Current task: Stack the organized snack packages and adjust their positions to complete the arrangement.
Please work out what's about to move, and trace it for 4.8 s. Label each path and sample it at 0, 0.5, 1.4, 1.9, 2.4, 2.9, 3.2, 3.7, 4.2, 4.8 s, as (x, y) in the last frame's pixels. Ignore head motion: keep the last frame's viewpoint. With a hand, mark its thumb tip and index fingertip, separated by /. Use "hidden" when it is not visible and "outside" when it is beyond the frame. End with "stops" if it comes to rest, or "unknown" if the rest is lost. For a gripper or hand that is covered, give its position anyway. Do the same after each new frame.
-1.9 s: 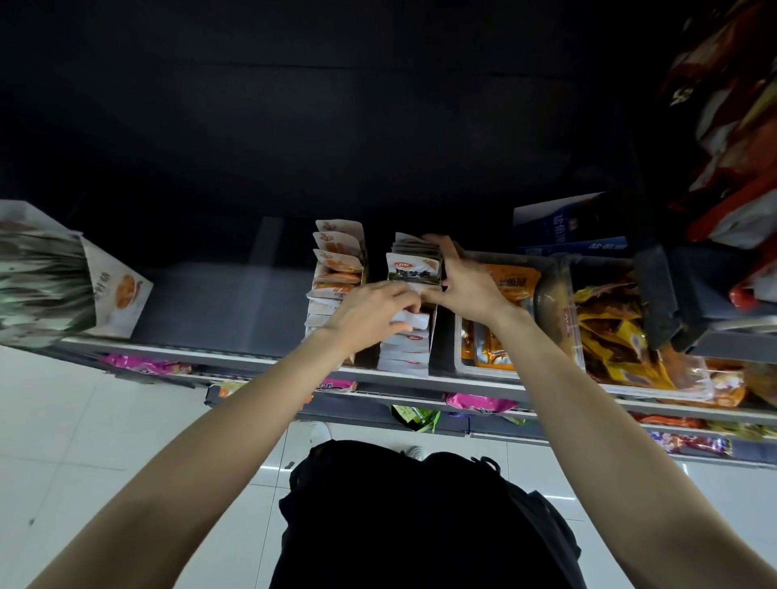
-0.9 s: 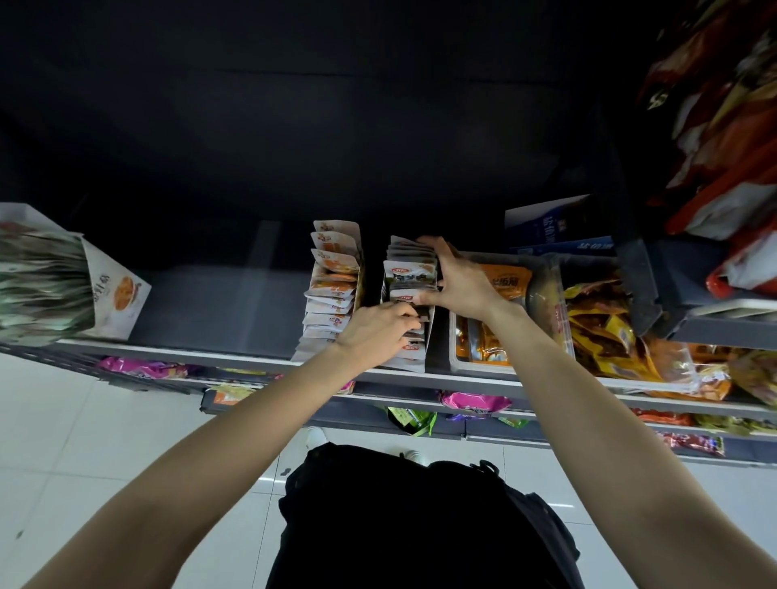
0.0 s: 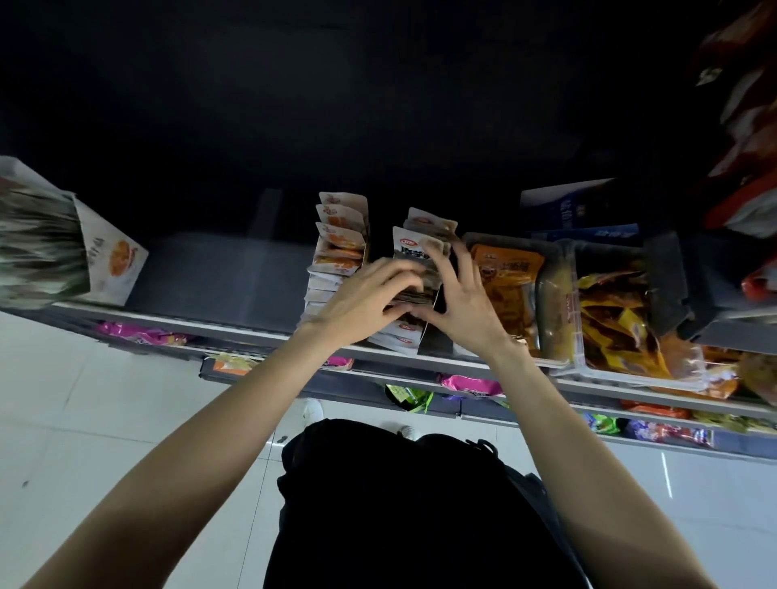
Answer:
box of white and yellow konjac snack packets: (415, 281) (415, 279) (422, 273) (422, 281) (421, 279) (423, 284) (422, 282) (429, 286) stops
left hand: (412, 305)/(415, 286) (388, 314)/(408, 306) (413, 282)/(398, 256) (407, 272)/(403, 250) (421, 254)/(404, 240) (419, 250)/(406, 225) (411, 254)/(404, 226) (429, 246)/(402, 219) (435, 246)/(431, 208) (435, 292)/(421, 232)
right hand: (410, 309)/(424, 244) (414, 296)/(428, 236) (424, 293)/(444, 256) (426, 293)/(449, 263) (437, 268)/(453, 247) (434, 250)/(458, 227) (424, 238)/(454, 216) (430, 238)/(456, 214) (446, 289)/(468, 262) (440, 306)/(480, 255)

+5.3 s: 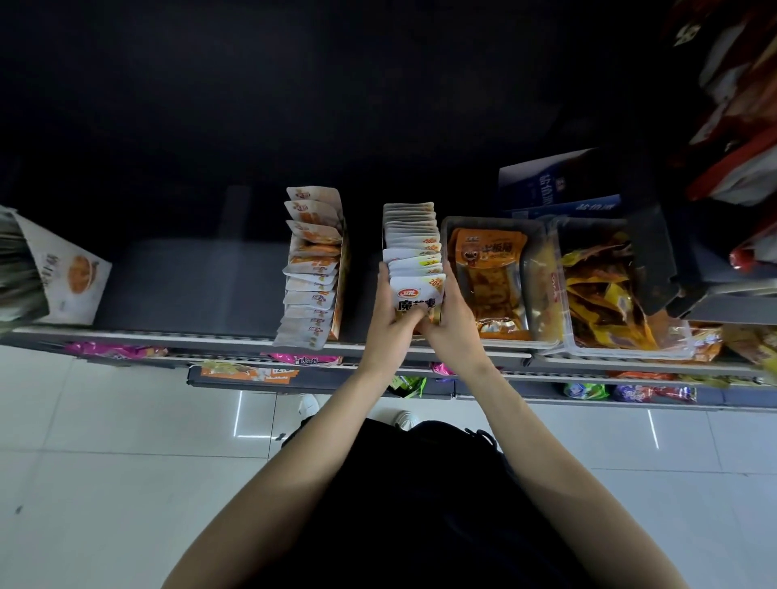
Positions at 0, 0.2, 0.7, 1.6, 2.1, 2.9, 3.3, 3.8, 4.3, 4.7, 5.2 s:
left hand: (420, 307)/(396, 261) (415, 294)/(388, 251) (405, 289)/(389, 256) (412, 285)/(399, 252) (409, 290)/(381, 245) (400, 235)/(381, 212) (396, 235)/(374, 208) (374, 253)/(371, 230) (386, 244)/(387, 241) (388, 240)/(384, 242) (390, 265)/(381, 243)
right hand: (416, 317)/(439, 260) (412, 304)/(444, 254) (400, 304)/(429, 254) (418, 287)/(438, 244) (408, 288)/(430, 243) (411, 231)/(433, 201) (411, 232)/(437, 201) (455, 252)/(452, 232) (433, 245)/(432, 242) (432, 238)/(437, 240) (421, 269)/(435, 236)

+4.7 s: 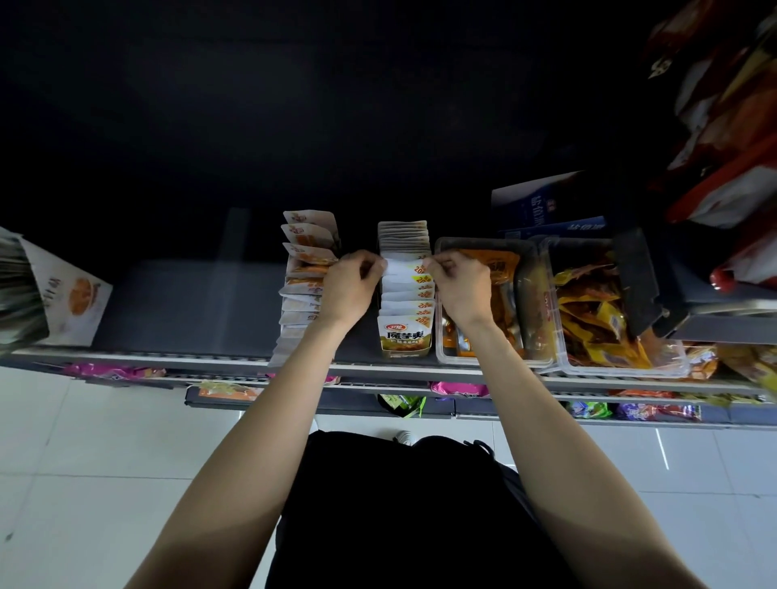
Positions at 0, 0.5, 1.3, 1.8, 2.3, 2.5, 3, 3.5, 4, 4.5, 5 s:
box of white and orange snack packets: (307, 287) (307, 287) (307, 287) (307, 287) (302, 301) (300, 299) (299, 301) (304, 303) (296, 304) (297, 301) (300, 288)
left hand: (383, 260)/(380, 262) (385, 285)/(377, 263) (377, 272)/(366, 247) (279, 303)/(267, 271) (295, 312)/(291, 282) (293, 277)/(294, 274) (290, 339)/(292, 296) (304, 307)/(306, 297) (296, 350)/(296, 306) (284, 291)/(274, 259) (301, 282)/(285, 243)
right hand: (427, 258)/(431, 260) (415, 289)/(429, 257) (420, 289)/(436, 254) (323, 282)/(326, 227) (308, 295)/(317, 232) (308, 284)/(318, 226) (315, 261)/(319, 242) (314, 261)/(312, 243) (326, 272)/(315, 229) (318, 278)/(317, 229) (309, 255)/(334, 233)

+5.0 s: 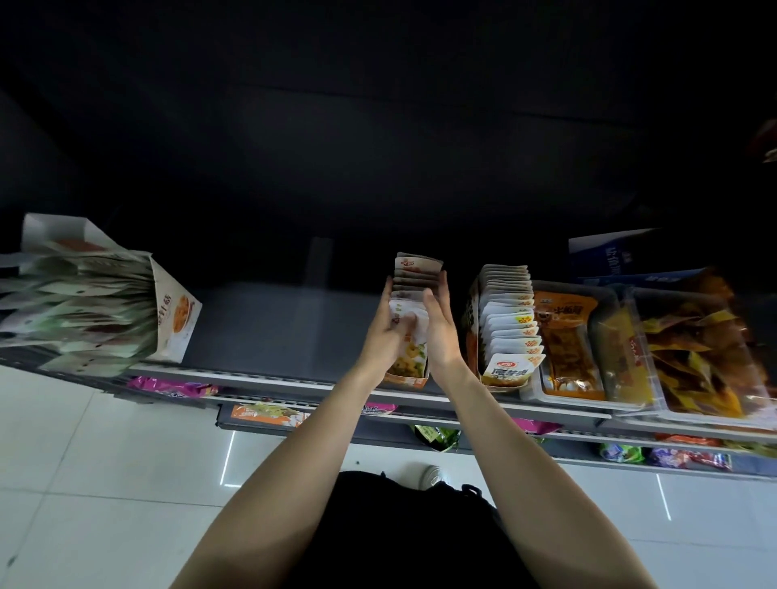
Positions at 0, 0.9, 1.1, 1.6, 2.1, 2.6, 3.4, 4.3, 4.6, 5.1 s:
left hand: (412, 315)/(394, 277) (407, 310)/(392, 286) (406, 326)/(390, 293) (400, 342)/(401, 308) (397, 334)/(404, 288) (402, 314)/(398, 315) (404, 391)/(411, 333) (419, 322)/(402, 276) (411, 325)/(404, 279) (416, 309)/(410, 265)
right hand: (426, 291)/(441, 271) (432, 281)/(433, 270) (431, 286)/(433, 271) (438, 293)/(425, 282) (431, 299)/(421, 288) (415, 309)/(417, 291) (430, 285)/(440, 281) (426, 312)/(438, 280) (421, 322)/(413, 282) (443, 282)/(433, 270)

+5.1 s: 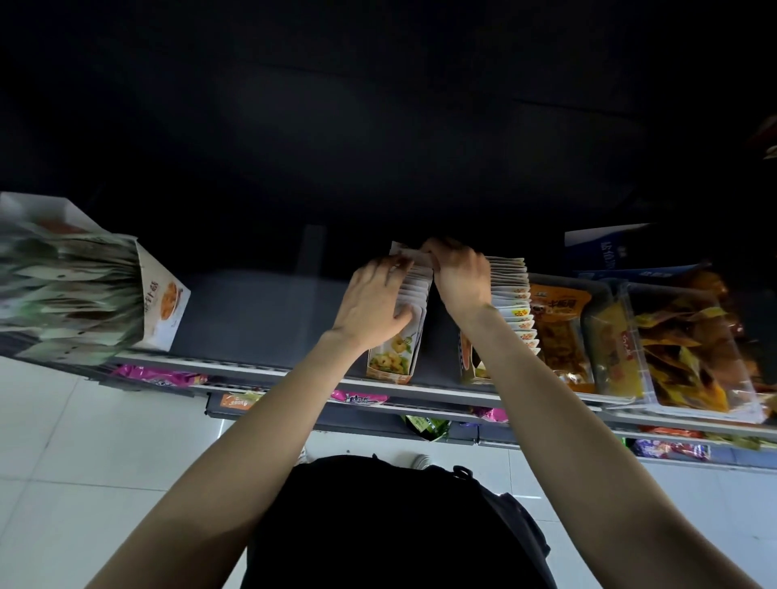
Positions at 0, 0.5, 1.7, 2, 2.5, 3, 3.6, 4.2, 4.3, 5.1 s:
box of white and orange snack packets: (401, 316) (400, 319) (399, 315) (401, 315) (414, 317) (420, 317) (419, 316) (420, 313) (421, 314) (441, 319)
left hand: (412, 300)/(407, 255) (394, 289)/(398, 276) (409, 283)/(387, 242) (410, 285)/(390, 240) (408, 339)/(395, 278) (415, 319)/(405, 262) (407, 317)/(389, 260) (414, 334)/(393, 290) (409, 337)/(400, 296) (323, 341)/(324, 324)
right hand: (439, 273)/(430, 261) (430, 256)/(421, 251) (398, 308)/(429, 254) (403, 312)/(439, 256) (423, 330)/(442, 278) (430, 318)/(447, 259) (432, 332)/(455, 286) (421, 345)/(445, 302) (419, 353)/(443, 304) (383, 363)/(375, 334)

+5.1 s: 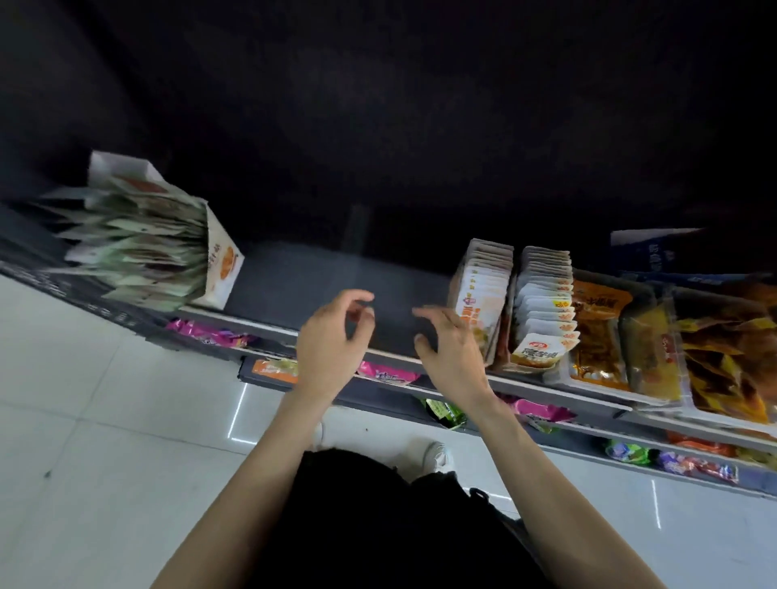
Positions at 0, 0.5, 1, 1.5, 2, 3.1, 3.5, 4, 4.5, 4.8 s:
box of pale green packets with red labels: (185, 253) (185, 253) (181, 246) (344, 273) (394, 289) (394, 290) (391, 293) (392, 287) (390, 290) (388, 292)
left hand: (370, 308)/(371, 293) (166, 328)/(134, 250) (184, 306)/(158, 234) (321, 330)/(333, 266) (374, 349)/(391, 292) (386, 277)/(390, 269) (395, 260)/(391, 245) (376, 311)/(390, 303) (376, 303)/(365, 268) (369, 318)/(357, 301)
right hand: (421, 336)/(414, 309) (200, 261)/(213, 249) (224, 254)/(227, 233) (378, 290)/(384, 254) (438, 297)/(450, 261) (413, 250)/(425, 225) (405, 271)/(421, 228) (405, 272)/(420, 228) (409, 271)/(423, 227) (430, 320)/(425, 314)

